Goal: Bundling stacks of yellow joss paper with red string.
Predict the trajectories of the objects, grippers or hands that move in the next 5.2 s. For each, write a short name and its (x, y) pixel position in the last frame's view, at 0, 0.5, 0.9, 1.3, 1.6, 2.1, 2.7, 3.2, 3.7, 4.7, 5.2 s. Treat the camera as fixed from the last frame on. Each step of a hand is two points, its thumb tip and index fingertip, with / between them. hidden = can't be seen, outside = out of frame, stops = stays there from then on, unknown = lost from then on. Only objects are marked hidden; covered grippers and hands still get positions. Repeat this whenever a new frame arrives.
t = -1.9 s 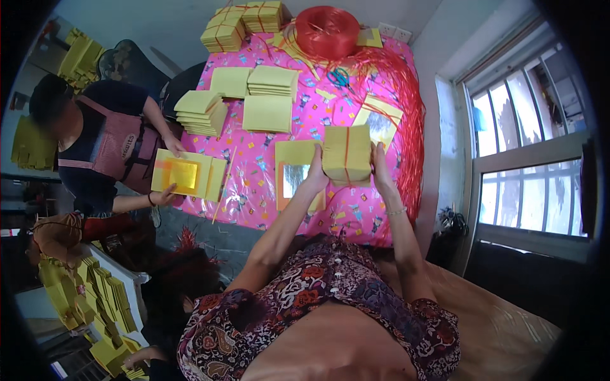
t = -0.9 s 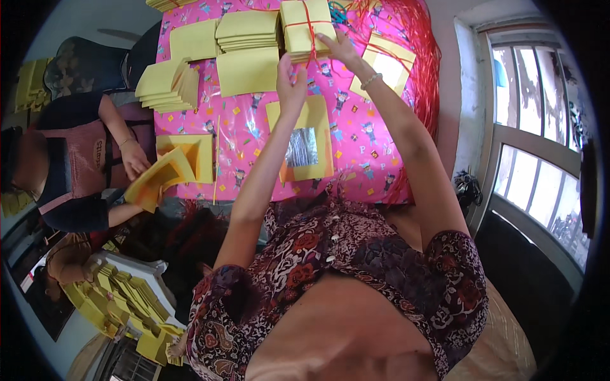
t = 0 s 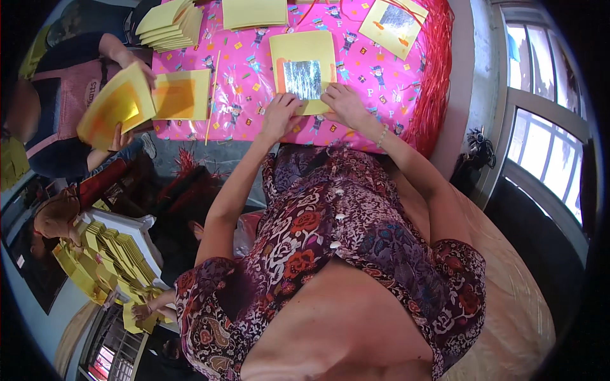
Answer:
left hand: (300, 118)/(302, 103) (305, 117)/(303, 86) (304, 117)/(292, 79) (307, 117)/(294, 78) (311, 113)/(291, 76) (288, 58)/(284, 57) (289, 56)/(285, 51) (304, 114)/(302, 100) (304, 111)/(305, 101) (301, 102)/(300, 101) (299, 103)/(299, 103)
right hand: (326, 117)/(325, 99) (326, 61)/(330, 40) (312, 39)/(315, 26) (306, 37)/(305, 24) (307, 34)/(308, 22) (330, 59)/(339, 48) (327, 60)/(338, 48) (334, 98)/(336, 77) (331, 108)/(331, 95) (326, 98)/(333, 95) (326, 98)/(334, 96)

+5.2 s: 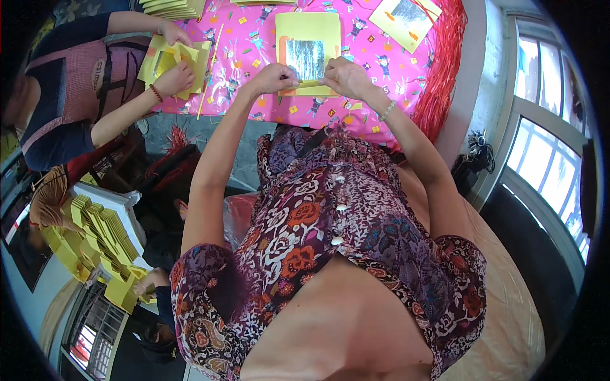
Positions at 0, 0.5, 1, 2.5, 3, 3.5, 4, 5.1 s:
folded batch of yellow joss paper sheets: (309, 84) (310, 83) (309, 63) (306, 26) (307, 27) (309, 26) stops
left hand: (294, 85)/(293, 84) (295, 88)/(294, 85) (285, 73)/(289, 60) (285, 28)/(271, 27) (287, 29)/(267, 26) (286, 28)/(271, 25) (303, 40)/(294, 27) (312, 46)/(298, 29)
right hand: (323, 81)/(332, 80) (328, 85)/(331, 81) (333, 71)/(332, 61) (331, 33)/(343, 39) (332, 33)/(344, 40) (333, 32)/(345, 41) (333, 33)/(345, 40) (326, 47)/(334, 47)

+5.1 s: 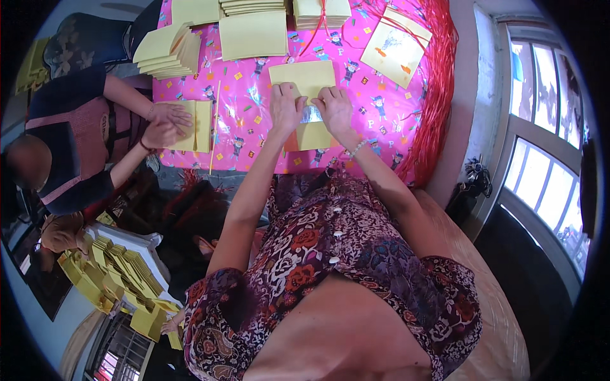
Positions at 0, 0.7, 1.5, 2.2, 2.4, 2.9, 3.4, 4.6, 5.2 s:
folded batch of yellow joss paper sheets: (303, 82) (304, 83) (304, 86) (304, 86) (304, 85) (309, 83) (371, 95) (381, 112) (381, 112)
left hand: (304, 100)/(290, 86) (306, 104)/(292, 87) (283, 108)/(281, 93) (284, 107)/(281, 94) (278, 101)/(266, 95) (282, 97)/(272, 91) (301, 131)/(296, 120) (301, 149)/(302, 138) (304, 153)/(302, 150)
right hand: (316, 100)/(323, 99) (325, 103)/(335, 101) (314, 105)/(320, 96) (315, 109)/(318, 90) (314, 108)/(315, 95) (333, 92)/(349, 79) (387, 104)/(394, 99) (329, 149)/(328, 134) (332, 151)/(334, 148)

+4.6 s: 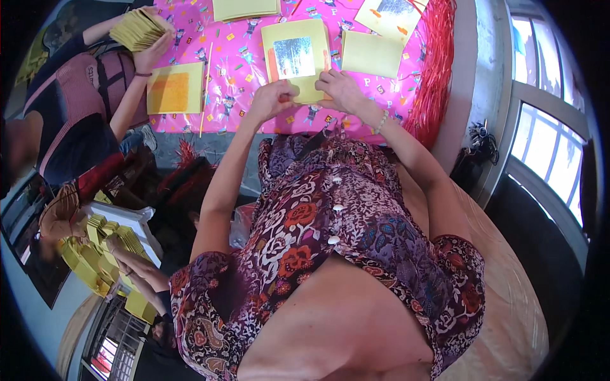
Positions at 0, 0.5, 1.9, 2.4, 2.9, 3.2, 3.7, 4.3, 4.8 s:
folded batch of yellow joss paper sheets: hidden (307, 105) (305, 109) (306, 106) (298, 94) (297, 68) (293, 43) (294, 45) (292, 34)
left hand: (292, 105)/(293, 92) (296, 109)/(294, 107) (294, 110)/(293, 108) (293, 115)/(294, 106) (288, 114)/(287, 97) (279, 82)/(275, 73) (272, 55)/(267, 54) (274, 53)/(265, 57) (273, 41)/(261, 43)
right hand: (322, 104)/(321, 88) (325, 106)/(327, 103) (321, 114)/(326, 102) (322, 114)/(323, 103) (323, 91)/(320, 83) (323, 69)/(327, 60) (318, 48)/(326, 45) (317, 45)/(328, 42) (314, 34)/(325, 31)

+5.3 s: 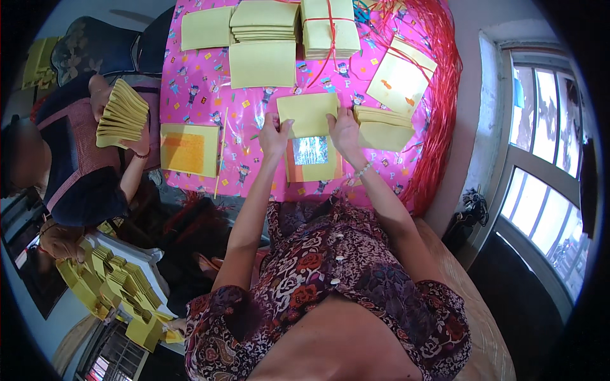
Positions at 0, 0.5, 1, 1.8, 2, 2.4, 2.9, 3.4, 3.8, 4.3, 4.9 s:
left hand: (291, 120)/(280, 120) (293, 121)/(279, 120) (303, 125)/(297, 120) (311, 133)/(301, 120) (312, 135)/(300, 120) (313, 136)/(300, 121) (311, 140)/(303, 123) (296, 144)/(292, 128) (293, 143)/(292, 129) (293, 145)/(293, 129) (287, 134)/(280, 126)
right hand: (328, 116)/(339, 112) (328, 118)/(339, 113) (328, 117)/(338, 115) (320, 136)/(326, 132) (324, 137)/(329, 134) (330, 139)/(335, 135) (321, 138)/(327, 133) (322, 141)/(326, 135) (321, 143)/(327, 136) (318, 144)/(327, 135) (326, 143)/(328, 133)

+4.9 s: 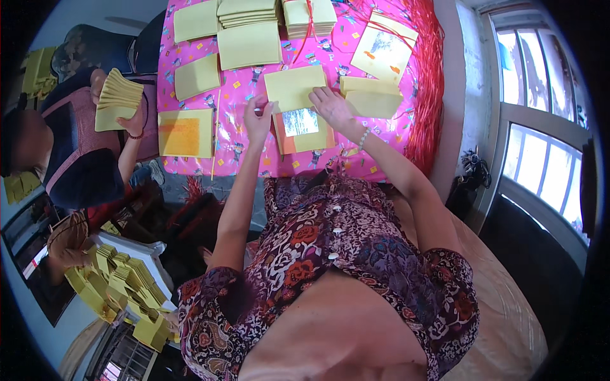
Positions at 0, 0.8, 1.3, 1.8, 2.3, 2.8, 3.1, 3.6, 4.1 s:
folded batch of yellow joss paper sheets: (295, 90) (329, 104) (363, 97) (360, 95) (361, 95) (364, 95) (368, 97) stops
left hand: (273, 103)/(264, 96) (297, 122)/(293, 112) (337, 106)/(329, 97) (332, 104)/(322, 91) (334, 105)/(324, 86) (336, 104)/(333, 91) (312, 125)/(309, 117) (306, 150)/(305, 134) (305, 145)/(303, 141)
right hand: (314, 109)/(315, 99) (342, 116)/(352, 103) (375, 105)/(384, 100) (371, 103)/(380, 97) (372, 104)/(383, 100) (380, 100)/(391, 99) (362, 109)/(368, 103) (328, 147)/(325, 131) (330, 140)/(332, 136)

